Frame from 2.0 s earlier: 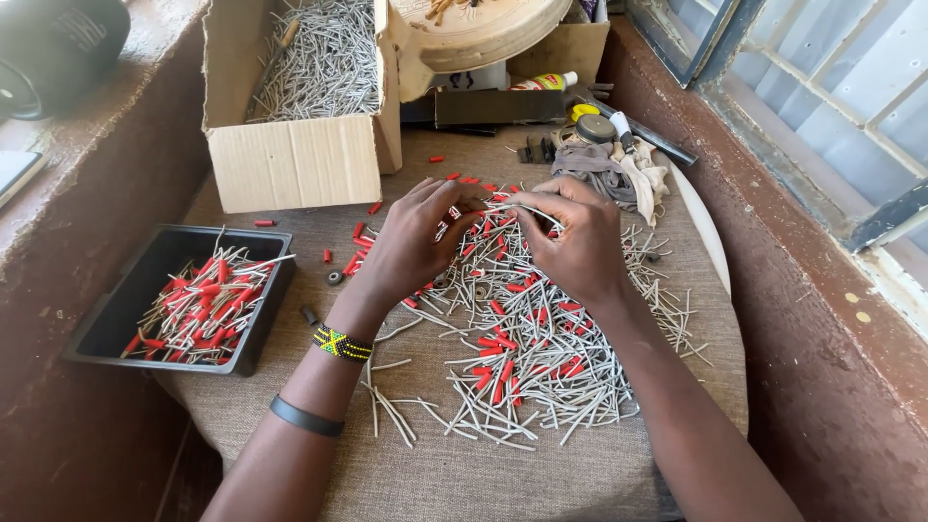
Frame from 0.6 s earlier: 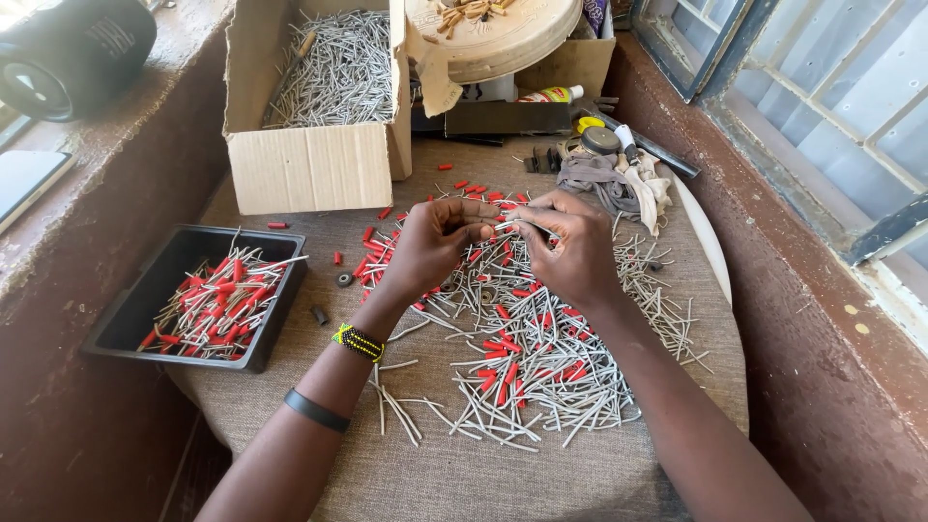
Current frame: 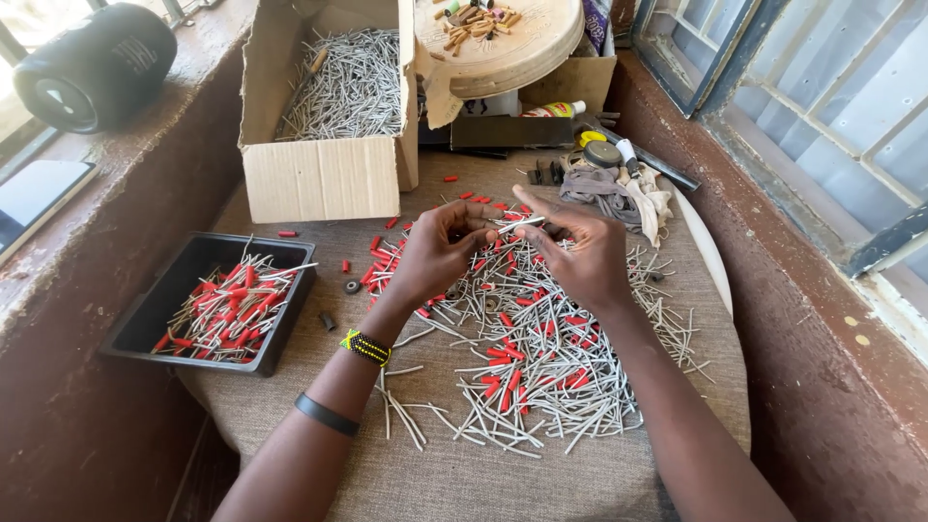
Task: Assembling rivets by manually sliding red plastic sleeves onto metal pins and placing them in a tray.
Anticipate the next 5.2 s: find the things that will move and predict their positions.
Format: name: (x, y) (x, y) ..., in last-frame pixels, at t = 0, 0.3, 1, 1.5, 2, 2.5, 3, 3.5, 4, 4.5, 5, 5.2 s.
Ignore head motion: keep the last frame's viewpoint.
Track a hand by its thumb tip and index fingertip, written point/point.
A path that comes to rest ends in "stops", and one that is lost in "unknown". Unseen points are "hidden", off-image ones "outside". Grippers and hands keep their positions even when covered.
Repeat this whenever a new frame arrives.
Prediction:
metal pin with red sleeve: (515, 223) (506, 210) (246, 249) hidden hidden hidden hidden hidden hidden hidden hidden hidden
grey metal pin: hidden hidden hidden hidden hidden hidden (530, 232) (534, 212) (550, 227) (514, 237) (516, 233) (516, 225)
left hand: (500, 237)/(503, 216) (492, 225)/(492, 203) (217, 266)/(222, 244) (457, 270)/(472, 264) (501, 255)/(496, 245) (493, 246)/(482, 239) (474, 206)/(467, 209) (473, 210)/(478, 205) (473, 214)/(479, 208) (505, 244)/(506, 244) (494, 242)/(499, 246) (492, 236)/(495, 238)
right hand: (519, 236)/(517, 200) (544, 210)/(549, 172) (521, 269)/(514, 262) (528, 288)/(522, 283) (549, 257)/(534, 245) (544, 258)/(534, 244) (538, 244)/(530, 229) (543, 241)/(538, 230) (542, 234)/(545, 226) (534, 217)/(532, 212) (551, 204)/(545, 187) (550, 229)/(546, 207)

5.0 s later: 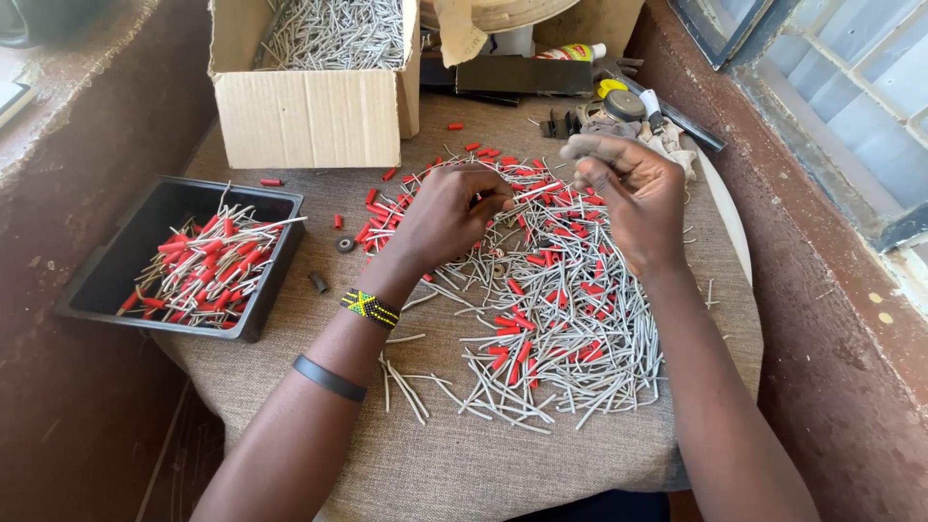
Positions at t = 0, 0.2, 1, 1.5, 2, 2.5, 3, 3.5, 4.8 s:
red plastic sleeve: hidden hidden hidden (505, 160) (505, 169) (511, 162) (523, 175) (534, 187) (514, 169)
small bunch of metal pins: hidden hidden hidden (523, 199) (536, 182) (541, 176) (544, 174) (550, 177) (552, 172)
left hand: (509, 200)/(514, 205) (506, 194)/(510, 196) (498, 189)/(496, 196) (491, 150)/(505, 145) (504, 156)/(504, 161) (505, 153)/(509, 150) (523, 170)/(519, 160) (536, 189)/(538, 187) (512, 161)/(508, 167)
right hand: (578, 159)/(573, 138) (570, 188)/(568, 162) (528, 282)/(514, 254) (538, 205)/(530, 194) (549, 184)/(541, 172) (558, 181)/(553, 166) stops

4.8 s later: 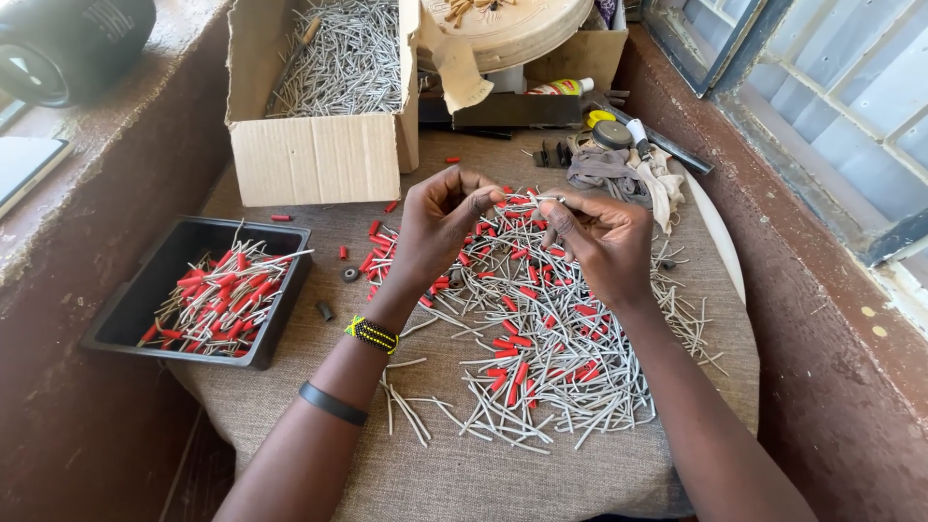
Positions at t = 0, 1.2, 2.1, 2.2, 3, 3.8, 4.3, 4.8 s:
red plastic sleeve: (502, 199) (506, 211) (524, 209) (520, 197) (507, 193) (516, 201) stops
small bunch of metal pins: (536, 200) (550, 214) (560, 210) (577, 195) hidden hidden hidden hidden
left hand: (500, 192)/(496, 197) (507, 203)/(510, 201) (519, 205)/(525, 203) (512, 200)/(522, 192) (496, 194)/(510, 185) (508, 204)/(516, 190) stops
right hand: (545, 207)/(541, 198) (560, 192)/(555, 179) (563, 188)/(555, 171) (582, 181)/(575, 166) (573, 260)/(579, 250) (579, 191)/(582, 182) (576, 187)/(578, 177) (578, 178)/(579, 171)

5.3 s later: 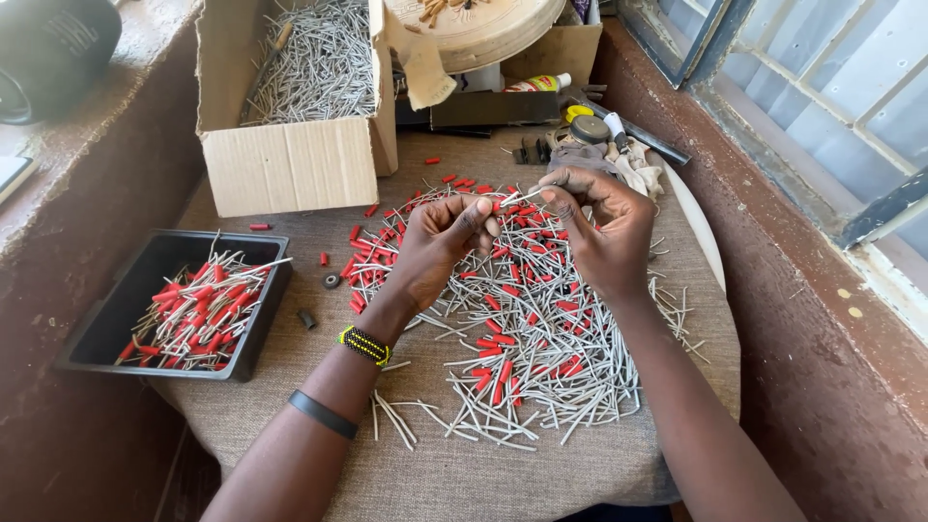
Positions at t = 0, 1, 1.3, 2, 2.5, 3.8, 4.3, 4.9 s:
left hand: (488, 204)/(501, 211) (498, 204)/(505, 199) (493, 207)/(502, 211) (245, 214)/(245, 209) (184, 282)/(206, 256) (422, 252)/(453, 243) (404, 242)/(427, 229) (401, 243)/(420, 243)
right hand: (544, 185)/(541, 180) (529, 196)/(533, 193) (523, 201)/(527, 196) (536, 192)/(522, 205) (524, 203)/(514, 224) (501, 300)/(485, 270) (515, 273)/(507, 272) (516, 294)/(515, 281)

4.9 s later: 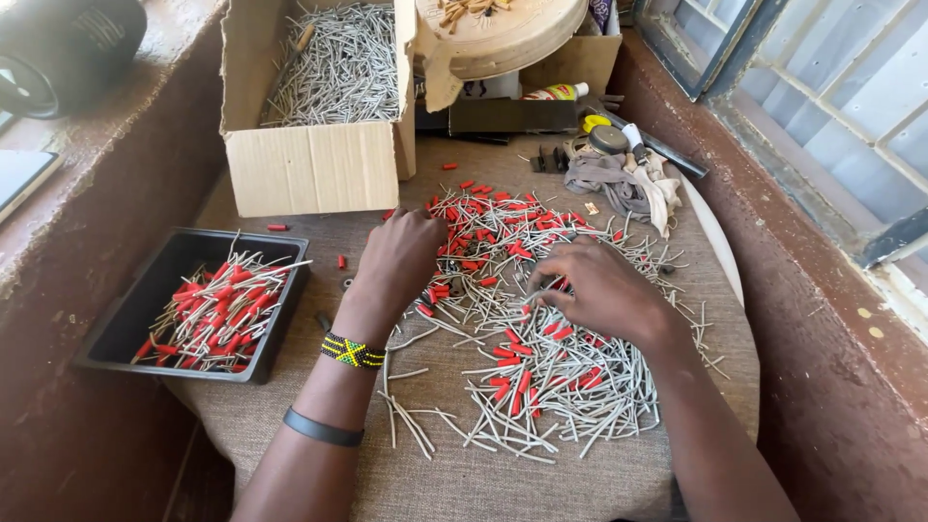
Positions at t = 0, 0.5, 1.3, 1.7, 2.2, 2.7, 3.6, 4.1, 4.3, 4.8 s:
grey metal pin: hidden hidden hidden (525, 262) (542, 223) (528, 242) (518, 236) (529, 229) (529, 227) (537, 227)
left hand: (419, 249)/(438, 249) (457, 249)/(458, 243) (442, 254)/(457, 246) (450, 248)/(462, 227) (489, 221)/(499, 209) (522, 255)/(520, 237) (506, 228)/(505, 223) (518, 231)/(519, 225) (502, 208)/(504, 207) (515, 218)/(512, 216)
right hand: (536, 305)/(535, 291) (579, 237)/(566, 214) (545, 319)/(531, 283) (537, 283)/(520, 266) (547, 247)/(538, 235) (539, 248)/(528, 244) (536, 247)/(524, 236) (540, 235)/(535, 224) (541, 233)/(542, 218) (542, 231)/(546, 220)

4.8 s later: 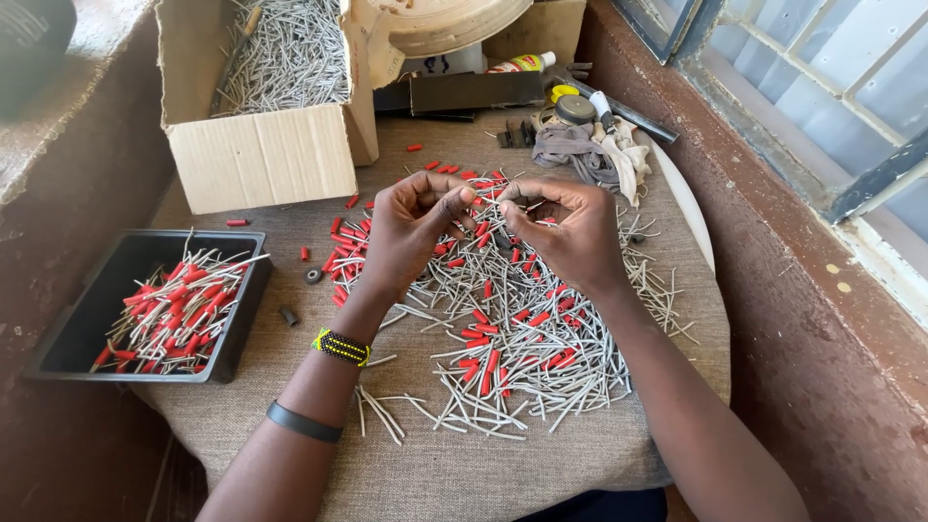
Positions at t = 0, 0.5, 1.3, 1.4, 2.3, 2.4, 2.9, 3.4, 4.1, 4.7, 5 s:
grey metal pin: (492, 202) (489, 205) (500, 187) (501, 189) (495, 183) (488, 180) (489, 185) hidden hidden hidden hidden
grey metal pin: hidden hidden hidden hidden hidden hidden hidden (501, 178) (498, 193) (498, 203) (497, 201)
right hand: (497, 206)/(501, 194) (492, 208)/(493, 194) (522, 180)/(524, 178) (519, 178)/(520, 176) (512, 185)/(503, 176) (513, 209)/(510, 209) (512, 264)/(508, 260) (528, 186)/(518, 175) (512, 194)/(505, 194) (514, 195)/(500, 199) (505, 200)/(495, 193)

